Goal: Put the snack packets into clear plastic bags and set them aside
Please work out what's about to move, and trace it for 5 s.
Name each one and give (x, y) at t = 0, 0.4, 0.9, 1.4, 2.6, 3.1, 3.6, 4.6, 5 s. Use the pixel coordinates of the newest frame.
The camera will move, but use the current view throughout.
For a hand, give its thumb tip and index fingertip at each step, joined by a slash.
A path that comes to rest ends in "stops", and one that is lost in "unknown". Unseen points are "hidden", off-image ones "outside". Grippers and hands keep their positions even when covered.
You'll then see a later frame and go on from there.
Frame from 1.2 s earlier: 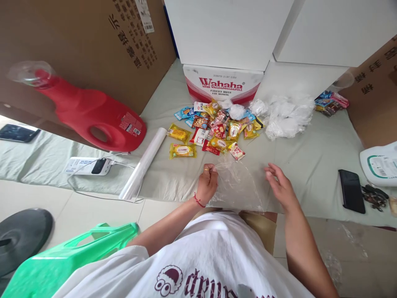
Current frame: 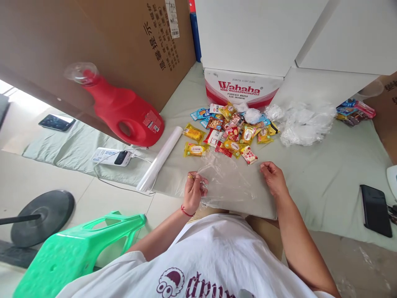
clear plastic bag: (231, 180) (230, 182) (237, 176) (233, 188) (237, 189) stops
red snack packet: (224, 151) (224, 151) (224, 151) (224, 151) (224, 151) (221, 153) (232, 156) (255, 163) (240, 178)
red patterned snack packet: (232, 134) (232, 134) (232, 134) (232, 134) (232, 134) (232, 134) (232, 129) (242, 179) (238, 177)
left hand: (200, 173)/(199, 178) (212, 179)/(211, 182) (226, 180)/(223, 184) (199, 178)/(194, 177) (227, 187)/(229, 172) stops
right hand: (259, 164)/(259, 166) (240, 173)/(238, 172) (250, 175)/(240, 166) (259, 170)/(259, 174) (236, 142)/(235, 144) (218, 158)/(222, 155) (228, 135)/(236, 130) (250, 167)/(253, 167) (238, 184)/(242, 171)

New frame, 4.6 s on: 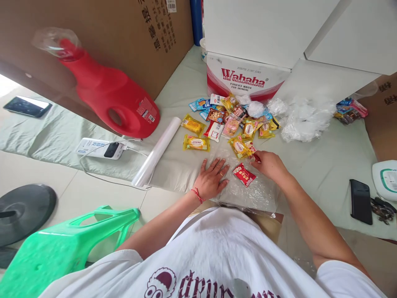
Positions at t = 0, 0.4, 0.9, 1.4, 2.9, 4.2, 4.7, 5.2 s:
clear plastic bag: (249, 187) (249, 187) (249, 187) (244, 182) (234, 169) (237, 173) (238, 180) (233, 186)
red snack packet: (256, 158) (241, 173) (236, 180) (244, 184) hidden (234, 185) (236, 186) (233, 188)
red patterned snack packet: (244, 175) (239, 172) (233, 178) (238, 176) hidden hidden hidden (225, 179)
right hand: (252, 162)/(255, 162) (239, 180)/(243, 167) (242, 185)/(235, 172) (259, 217)/(251, 206) (259, 163)/(255, 163) (244, 160)/(246, 163) (247, 166)/(242, 169) (242, 181)/(234, 181)

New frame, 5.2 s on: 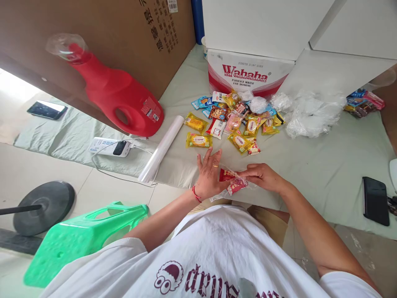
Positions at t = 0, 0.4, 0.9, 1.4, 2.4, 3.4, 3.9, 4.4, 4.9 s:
clear plastic bag: (234, 182) (236, 183) (238, 182) (240, 182) (238, 180) (237, 185) (243, 184) (244, 180) (234, 181)
left hand: (233, 179)/(224, 151) (229, 186)/(228, 187) (235, 183)/(241, 181) (235, 179)/(244, 177) (231, 206)/(237, 202) (234, 202)/(221, 205) (236, 186)/(238, 190) (234, 183)/(232, 179) (232, 183)/(229, 180)
right hand: (243, 178)/(236, 178) (245, 187)/(244, 187) (244, 193)/(239, 188) (245, 187)/(239, 184) (241, 192)/(231, 187) (237, 187)/(230, 182) (245, 189)/(237, 182) (253, 171)/(253, 170) (237, 192)/(230, 181)

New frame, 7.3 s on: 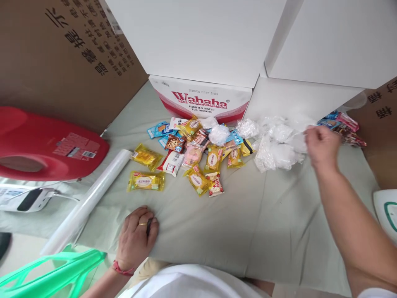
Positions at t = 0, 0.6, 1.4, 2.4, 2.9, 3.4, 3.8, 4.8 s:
crumpled clear plastic bag: (302, 141) (238, 205) (193, 219) (213, 240) (213, 235) (216, 242) (210, 237) (211, 243)
left hand: (155, 220)/(155, 216) (196, 228)/(198, 230) (190, 229)/(186, 226) (196, 227)/(194, 223) (209, 230)/(208, 230) (196, 231)/(197, 233) (193, 224)/(193, 226) (171, 239)/(178, 235)
right hand: (307, 125)/(303, 132) (243, 207)/(245, 201) (260, 157)/(273, 144) (243, 232)/(230, 222) (219, 236)/(222, 231) (245, 239)/(250, 232) (210, 252)/(212, 248) (237, 233)/(252, 202)

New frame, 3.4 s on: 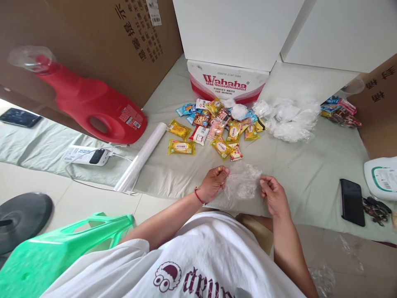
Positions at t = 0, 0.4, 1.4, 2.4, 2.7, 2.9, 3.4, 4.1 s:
crumpled clear plastic bag: (241, 182) (238, 177) (240, 178) (248, 177) (247, 177) (247, 183) (237, 181) (257, 187)
left hand: (231, 169)/(227, 177) (228, 163)/(225, 171) (217, 168)/(217, 173) (226, 164)/(222, 171) (224, 160)/(223, 170) (224, 166)/(226, 173) (212, 153)/(211, 150) (235, 204)/(242, 181)
right hand: (263, 180)/(264, 181) (239, 185)/(238, 187) (257, 176)/(268, 156) (269, 208)/(261, 203) (274, 211)/(270, 207) (270, 175)/(282, 167) (274, 182)/(274, 184) (290, 191)/(291, 196)

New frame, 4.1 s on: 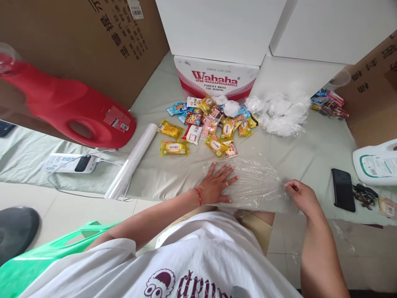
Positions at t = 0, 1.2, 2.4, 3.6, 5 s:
crumpled clear plastic bag: (253, 183) (240, 185) (240, 185) (240, 185) (225, 183)
yellow snack packet: (215, 145) (215, 145) (223, 144) (236, 177) (233, 178)
left hand: (232, 202)/(238, 178) (223, 178)/(224, 161) (224, 180)/(223, 160) (222, 181)/(224, 161) (203, 178)/(204, 179)
right hand: (285, 183)/(286, 188) (241, 112)/(240, 115) (226, 151)/(223, 140) (247, 178)/(238, 173) (239, 173)/(234, 173)

